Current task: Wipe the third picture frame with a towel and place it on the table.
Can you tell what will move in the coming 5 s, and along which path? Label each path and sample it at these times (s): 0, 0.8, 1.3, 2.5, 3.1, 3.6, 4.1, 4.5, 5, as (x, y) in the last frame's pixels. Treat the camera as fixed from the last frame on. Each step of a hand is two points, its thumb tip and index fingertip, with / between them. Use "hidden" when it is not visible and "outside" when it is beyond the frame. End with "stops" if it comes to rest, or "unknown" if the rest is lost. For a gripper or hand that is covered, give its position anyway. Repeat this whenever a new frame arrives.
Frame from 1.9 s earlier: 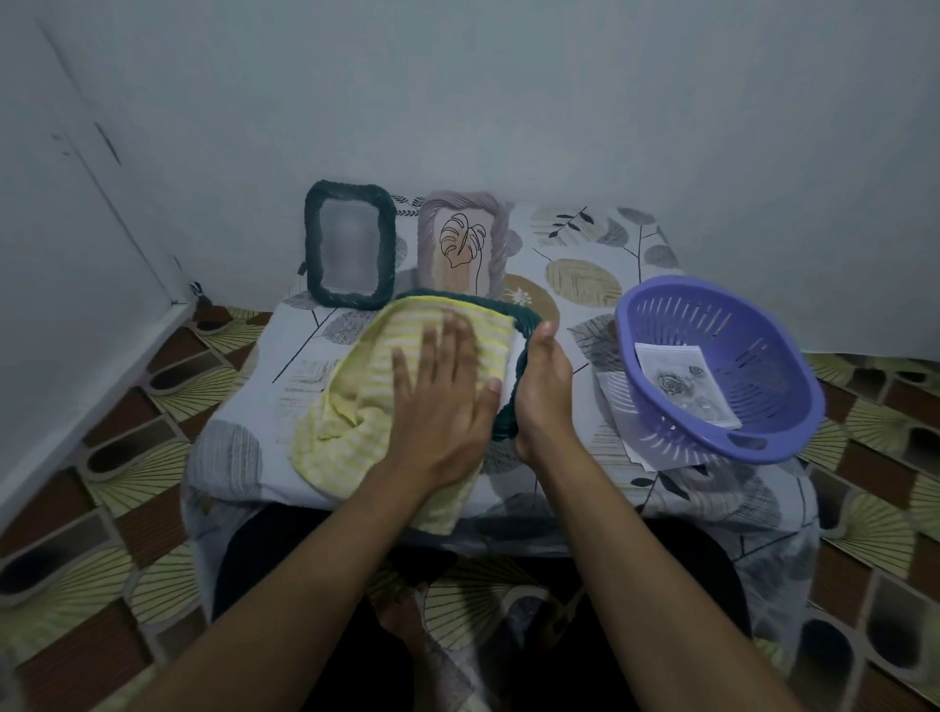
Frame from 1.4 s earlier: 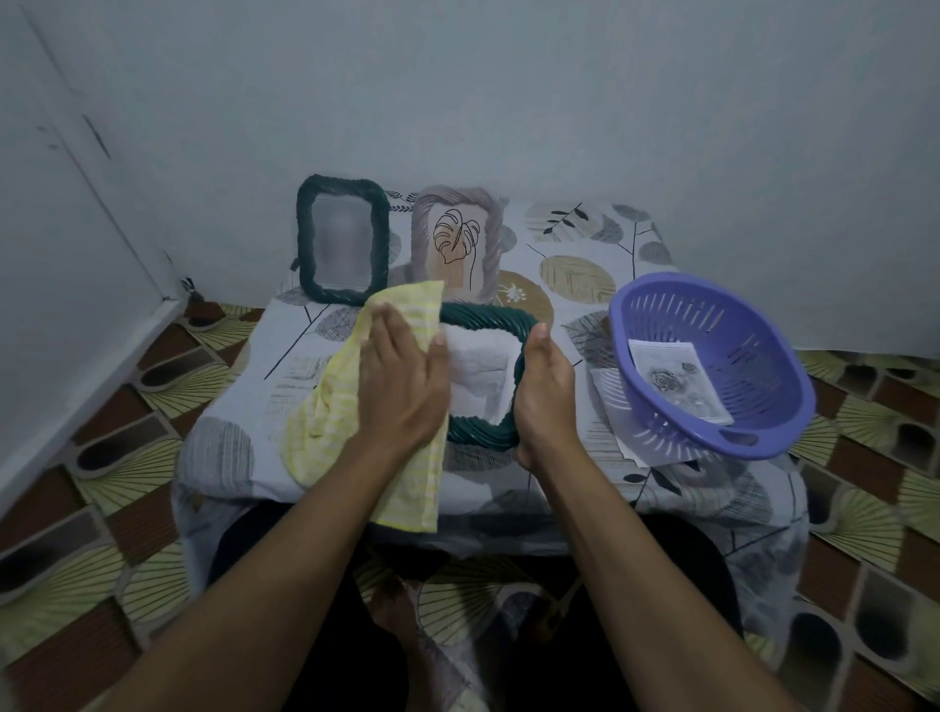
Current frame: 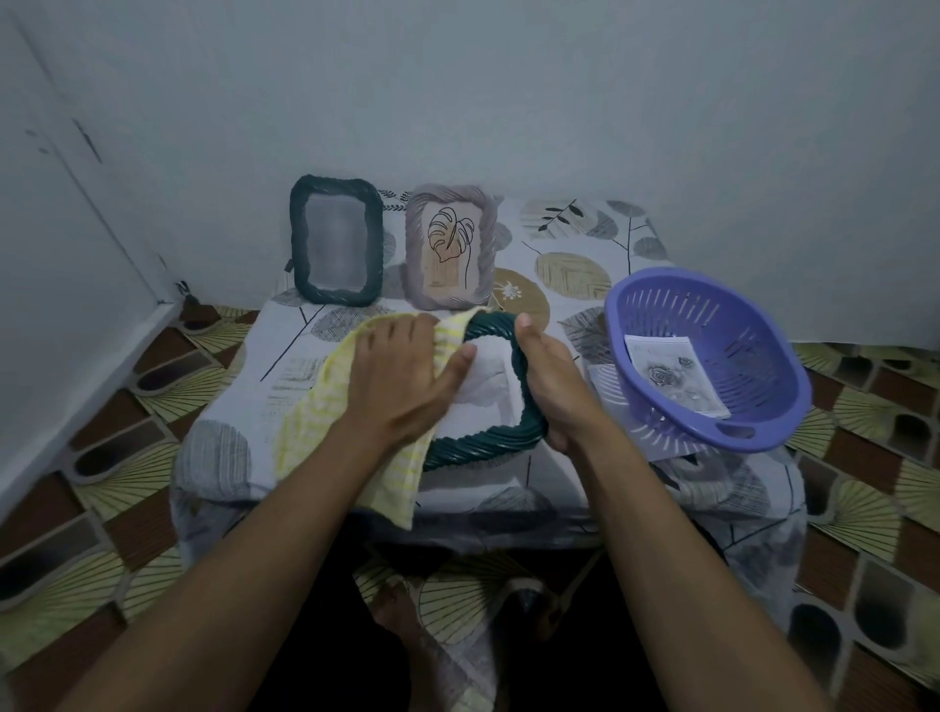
green picture frame with sitting cat picture: (464, 389) (504, 361) (467, 389) (477, 390) (484, 386) (505, 359) (512, 327) (481, 329) (462, 417)
yellow striped towel: (370, 408) (386, 412) (390, 402) (418, 403) (420, 397) (419, 409) (401, 407) (411, 424) (371, 423)
left hand: (464, 339)/(431, 337) (462, 362)/(443, 315) (456, 327)/(418, 280) (484, 339)/(471, 277) (487, 320)/(473, 266) (489, 375)/(483, 317) (440, 339)/(405, 333) (396, 324)/(393, 336) (417, 323)/(395, 368)
right hand: (517, 310)/(483, 332) (560, 322)/(527, 319) (516, 331)/(482, 340) (533, 333)/(501, 331) (547, 324)/(512, 322) (568, 309)/(531, 308) (593, 332)/(586, 316) (571, 336)/(543, 317) (512, 351)/(488, 380)

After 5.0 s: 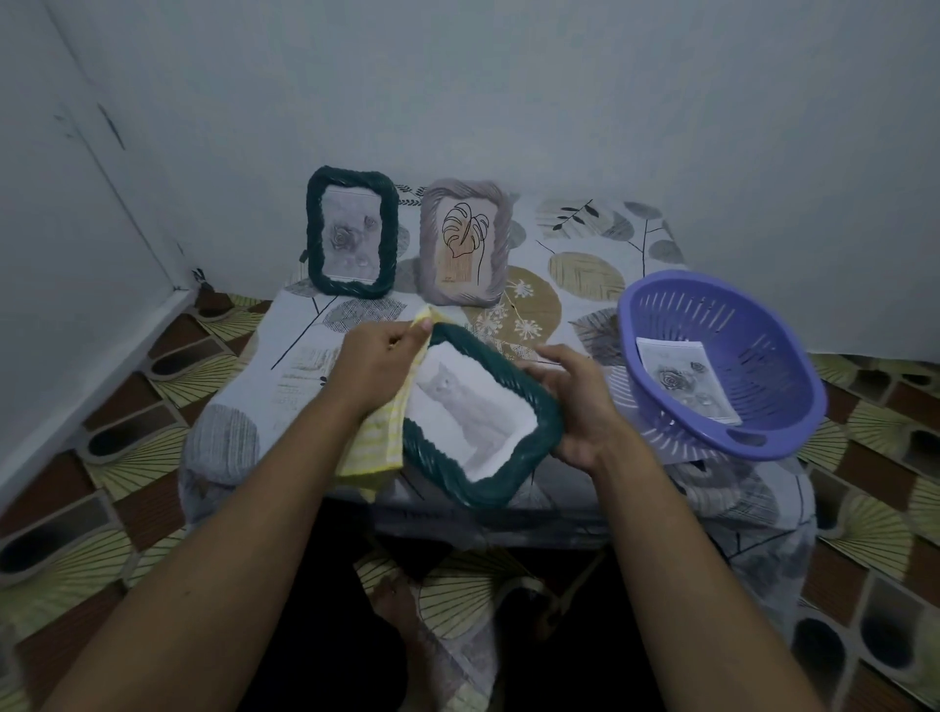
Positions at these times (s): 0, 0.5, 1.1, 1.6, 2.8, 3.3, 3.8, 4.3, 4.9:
green picture frame with sitting cat picture: (470, 413) (493, 371) (515, 342) (499, 337) (515, 355) (504, 377) (478, 378) (478, 345) (502, 350)
yellow striped towel: (379, 414) (399, 400) (415, 411) (429, 405) (401, 424) (336, 405) (319, 391) stops
left hand: (428, 317)/(405, 361) (439, 333)/(453, 353) (459, 354)/(461, 305) (500, 337)/(496, 295) (457, 404)/(448, 358) (368, 388)/(374, 365) (396, 370)/(420, 361) (449, 358)/(450, 325) (515, 407)/(512, 365)
right hand: (523, 348)/(497, 377) (541, 339)/(500, 342) (557, 329)/(508, 310) (523, 323)/(480, 311) (557, 329)/(518, 329) (547, 347)/(513, 347) (531, 361)/(512, 356) (521, 360)/(535, 342) (537, 334)/(522, 327)

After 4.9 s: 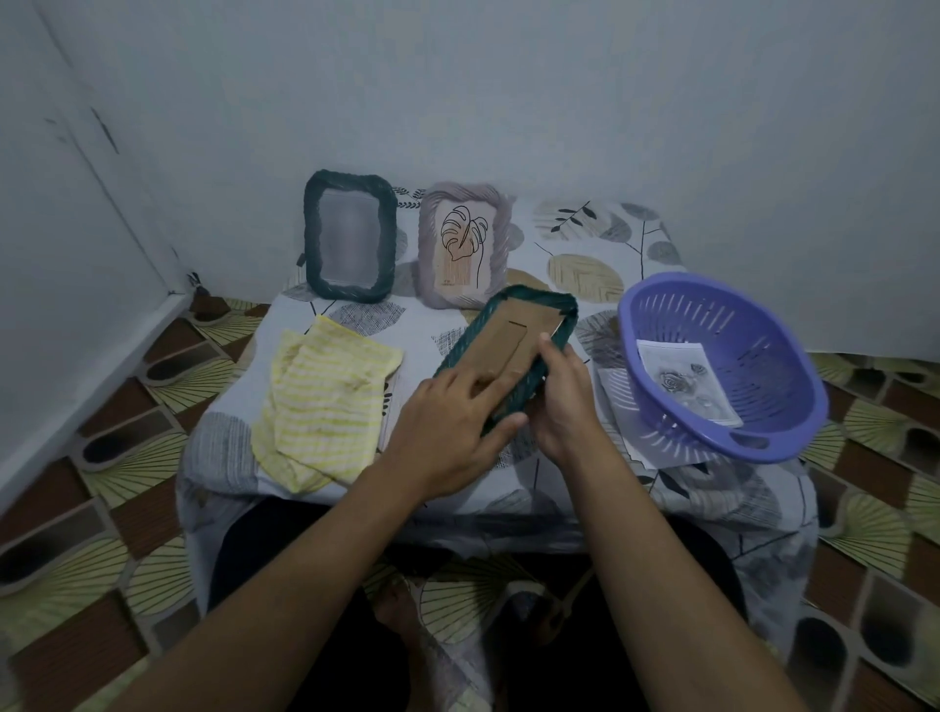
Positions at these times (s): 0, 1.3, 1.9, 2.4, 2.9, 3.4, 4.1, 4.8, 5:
green picture frame with sitting cat picture: (504, 354) (496, 356) (547, 380) (536, 373) (518, 333) (562, 276) (573, 258) stops
left hand: (518, 412)/(514, 369) (498, 357)/(466, 334) (507, 380)/(517, 371) (488, 366)/(479, 396) (472, 295)/(506, 304) (523, 240)/(557, 254) (523, 232)/(558, 244) (514, 218)/(523, 244) (515, 217)/(529, 240)
right hand: (538, 337)/(523, 330) (539, 335)/(516, 332) (522, 358)/(505, 355) (563, 347)/(553, 330) (572, 323)/(571, 293) (609, 285)/(623, 251) (617, 266)/(624, 225) (606, 273)/(610, 238) (604, 274)/(614, 236)

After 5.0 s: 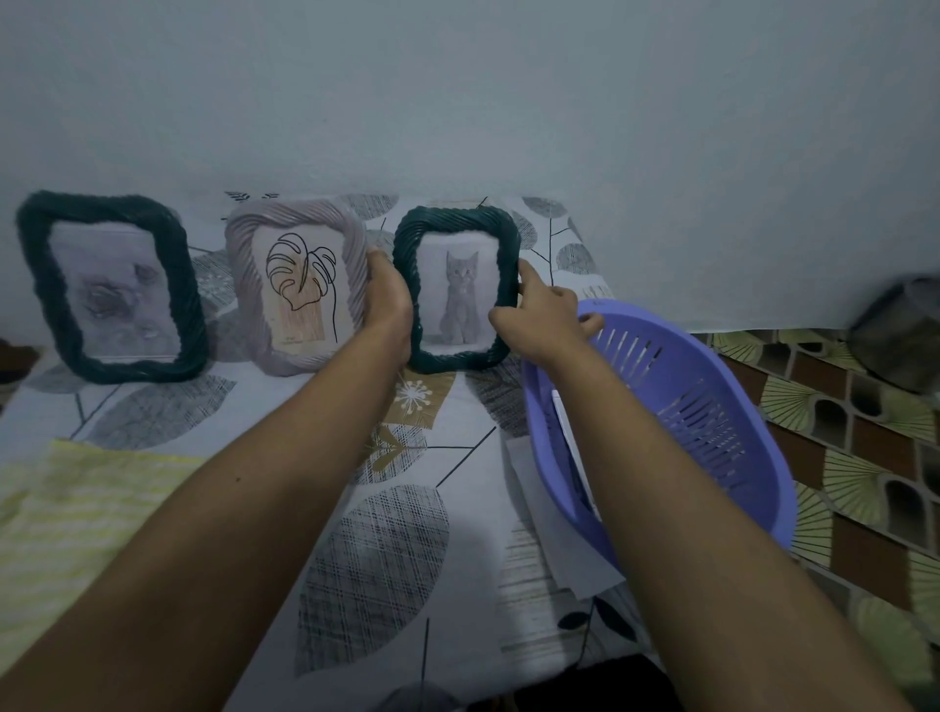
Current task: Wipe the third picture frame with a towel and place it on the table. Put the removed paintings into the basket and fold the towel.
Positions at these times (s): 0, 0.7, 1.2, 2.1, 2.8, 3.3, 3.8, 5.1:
stack of paper prints: (561, 526) (561, 526) (561, 526) (578, 518) (550, 505) (421, 489) (355, 479) (398, 474)
purple plastic basket: (661, 435) (661, 435) (661, 435) (668, 439) (670, 443) (659, 448) stops
left hand: (373, 243)/(406, 265) (376, 283)/(404, 301) (519, 442)/(515, 431) (540, 472)/(531, 449) (497, 448)/(489, 414) (376, 420)/(367, 382) (361, 445)/(323, 388) (343, 466)/(367, 458)
right hand: (501, 318)/(510, 260) (498, 338)/(501, 300) (522, 398)/(552, 364) (559, 403)/(564, 412) (555, 402)/(563, 411) (533, 418)/(548, 393) (380, 525)/(372, 454) (436, 495)/(423, 434)

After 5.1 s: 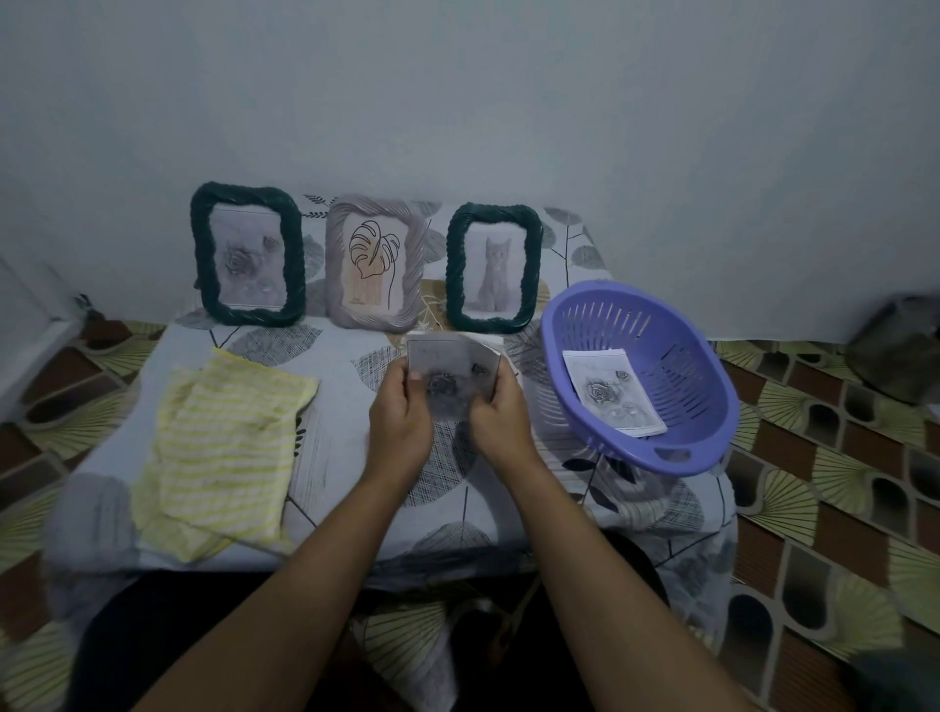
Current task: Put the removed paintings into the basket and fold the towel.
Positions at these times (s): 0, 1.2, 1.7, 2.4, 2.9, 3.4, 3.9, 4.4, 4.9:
stack of paper prints: (452, 376) (630, 373) (619, 393) (615, 396) stops
left hand: (415, 370)/(430, 367) (613, 328)/(622, 341) (612, 334)/(624, 355) (600, 344)/(612, 341) (580, 358)/(585, 362) (585, 352)/(596, 355) (554, 317)/(576, 310) (362, 422)/(368, 414) (253, 436)/(233, 400)
right hand: (476, 401)/(468, 358) (646, 367)/(635, 345) (629, 377)/(632, 369) (616, 420)/(625, 394) (624, 439)/(619, 391) (621, 419)/(622, 387) (588, 329)/(587, 318) (386, 408)/(375, 405) (279, 434)/(301, 421)

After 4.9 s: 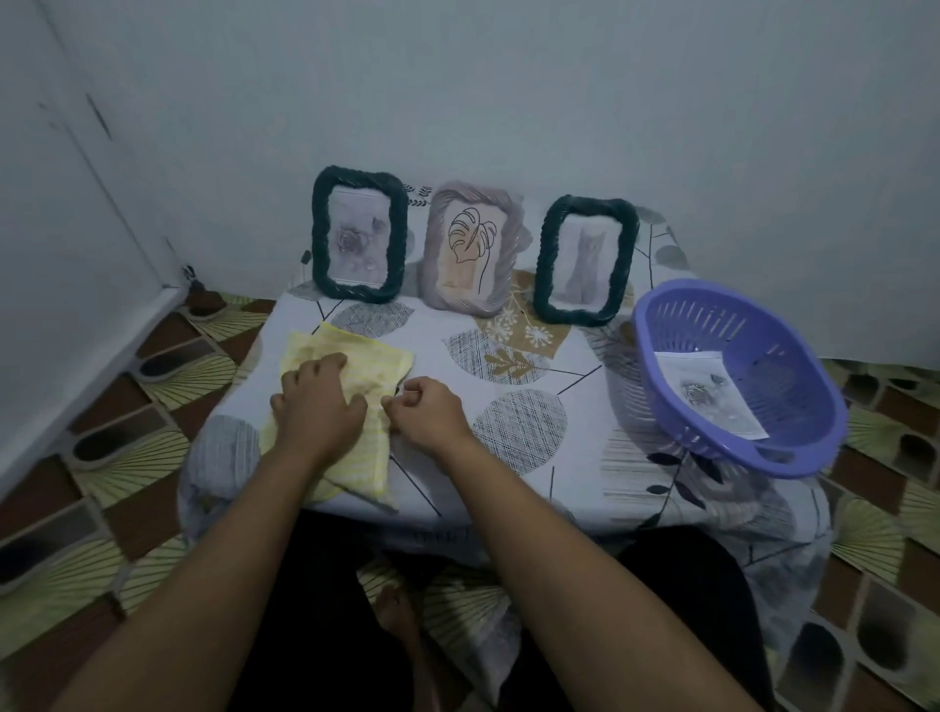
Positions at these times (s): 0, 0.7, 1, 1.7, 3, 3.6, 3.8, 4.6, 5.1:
yellow striped towel: (338, 417) (447, 416) (489, 413) (462, 427) (499, 399) (467, 358) (457, 368) (478, 338) (472, 320)
left hand: (360, 398)/(343, 364) (407, 343)/(422, 340) (446, 398)/(431, 358) (440, 365)/(428, 351) (435, 373)/(433, 386) (369, 274)/(375, 282) (342, 256)/(350, 265) (364, 256)/(363, 235) (354, 234)/(350, 241)
right hand: (384, 399)/(400, 390) (513, 336)/(507, 346) (595, 332)/(585, 343) (518, 397)/(519, 370) (507, 415)/(519, 453) (576, 313)/(573, 318) (594, 291)/(592, 293) (610, 292)/(624, 270) (612, 284)/(612, 279)

